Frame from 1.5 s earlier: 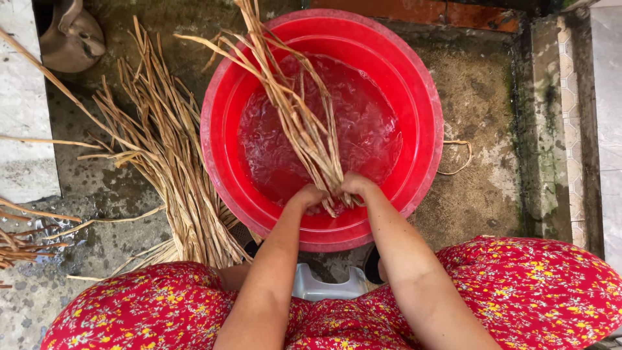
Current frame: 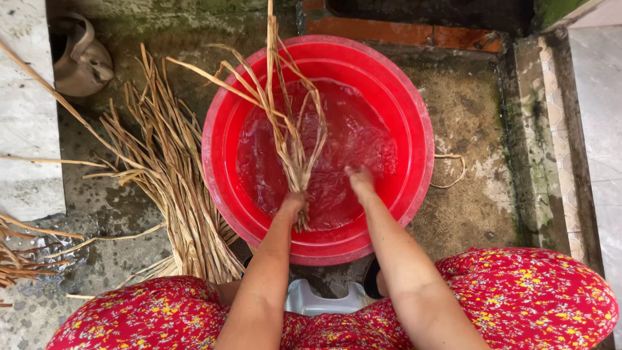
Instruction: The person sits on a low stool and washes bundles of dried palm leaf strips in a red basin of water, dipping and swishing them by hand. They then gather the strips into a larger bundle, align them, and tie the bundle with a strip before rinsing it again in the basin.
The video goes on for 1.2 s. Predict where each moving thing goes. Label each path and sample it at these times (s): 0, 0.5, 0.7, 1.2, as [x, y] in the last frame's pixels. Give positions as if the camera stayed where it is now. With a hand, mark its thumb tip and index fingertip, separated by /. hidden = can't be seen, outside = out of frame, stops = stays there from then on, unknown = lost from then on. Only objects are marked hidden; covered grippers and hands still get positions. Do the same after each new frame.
small bundle of dried palm leaf strips: [290, 141] [351, 176] [356, 183] [291, 157]
left hand: [316, 190]/[321, 190] [360, 230]/[351, 234] [324, 260]/[324, 256] [314, 202]/[314, 211]
right hand: [333, 162]/[344, 158] [337, 145]/[335, 148] [372, 121]/[367, 124] [280, 181]/[278, 178]

